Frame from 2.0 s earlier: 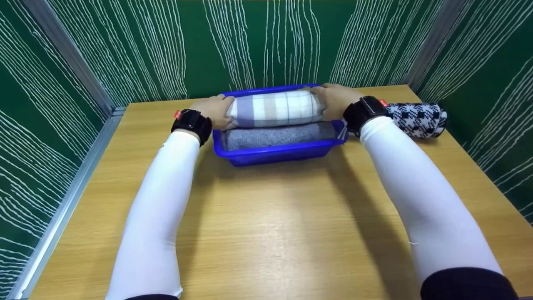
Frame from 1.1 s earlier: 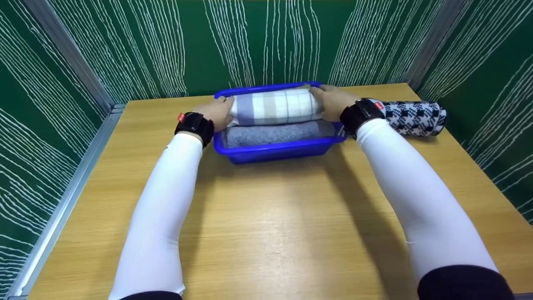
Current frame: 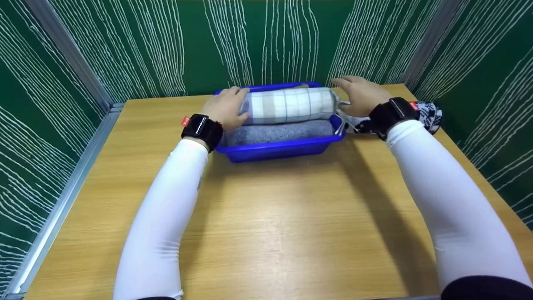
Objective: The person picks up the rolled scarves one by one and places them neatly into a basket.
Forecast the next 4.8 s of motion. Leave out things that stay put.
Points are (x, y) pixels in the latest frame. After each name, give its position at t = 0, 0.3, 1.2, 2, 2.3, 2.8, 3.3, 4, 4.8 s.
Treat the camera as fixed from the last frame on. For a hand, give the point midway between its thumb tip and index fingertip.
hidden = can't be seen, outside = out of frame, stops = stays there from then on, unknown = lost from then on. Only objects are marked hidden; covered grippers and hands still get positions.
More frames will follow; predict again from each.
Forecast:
black and white patterned rolled scarf: (368, 124) (368, 124) (368, 124) (368, 124) (368, 124) (368, 124) (368, 124) (383, 110) (385, 113)
left hand: (260, 100) (264, 102) (277, 108) (288, 115) (292, 119) (300, 126) (310, 132) (318, 139) (327, 142)
right hand: (346, 92) (353, 92) (378, 97) (394, 108) (396, 112) (401, 112) (400, 114) stops

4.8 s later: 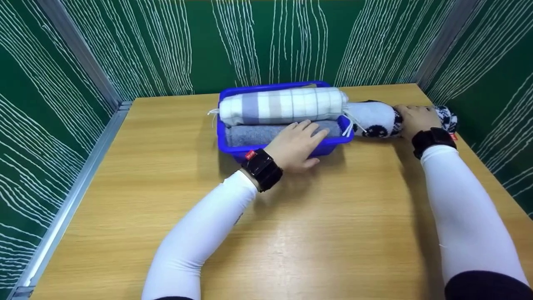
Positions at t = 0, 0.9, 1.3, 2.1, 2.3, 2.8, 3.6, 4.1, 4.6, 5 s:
black and white patterned rolled scarf: (396, 120) (399, 126) (400, 128) (403, 135) (404, 137) (407, 141) (409, 150) (406, 160) stops
left hand: (335, 144) (355, 147) (366, 152) (381, 158) (383, 160) (384, 162) (391, 162) (391, 164) (380, 164) (377, 165)
right hand: (409, 116) (414, 122) (417, 125) (420, 132) (422, 133) (427, 136) (432, 147) (426, 154) (421, 159) (428, 160)

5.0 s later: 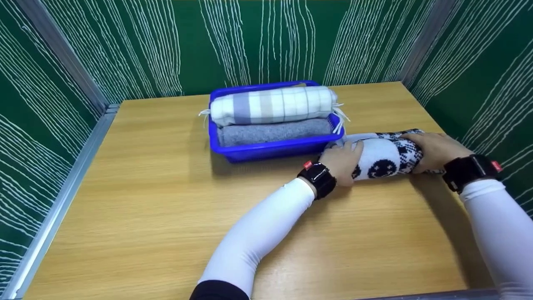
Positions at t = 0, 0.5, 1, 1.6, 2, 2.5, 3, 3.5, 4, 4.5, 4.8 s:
black and white patterned rolled scarf: (391, 155) (391, 155) (395, 151) (402, 147) (403, 142) (401, 136) (395, 130) (388, 127) (378, 125) (367, 126) (360, 127)
left hand: (367, 160) (366, 158) (370, 157) (374, 153) (375, 149) (371, 142) (364, 137) (357, 135) (347, 136) (336, 133) (331, 134)
right hand: (414, 154) (415, 152) (421, 145) (427, 137) (429, 130) (430, 123) (426, 117) (419, 115) (412, 114) (402, 116) (396, 118)

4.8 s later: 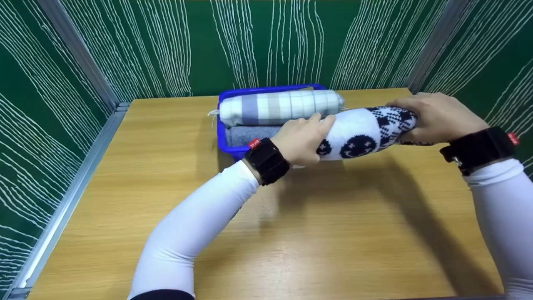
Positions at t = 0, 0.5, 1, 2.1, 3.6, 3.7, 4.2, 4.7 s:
black and white patterned rolled scarf: (366, 132) (356, 132) (345, 132) (310, 132) (286, 120) (286, 120) (284, 119) (282, 119)
left hand: (337, 138) (327, 138) (318, 137) (286, 134) (264, 121) stops
right hand: (402, 123) (394, 126) (383, 126) (353, 124) (328, 114) stops

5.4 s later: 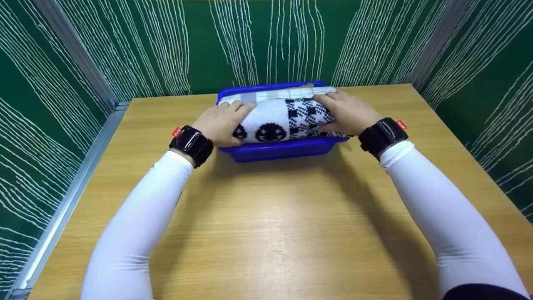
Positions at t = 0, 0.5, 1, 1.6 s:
left hand: (261, 123) (267, 116) (266, 114) (264, 112)

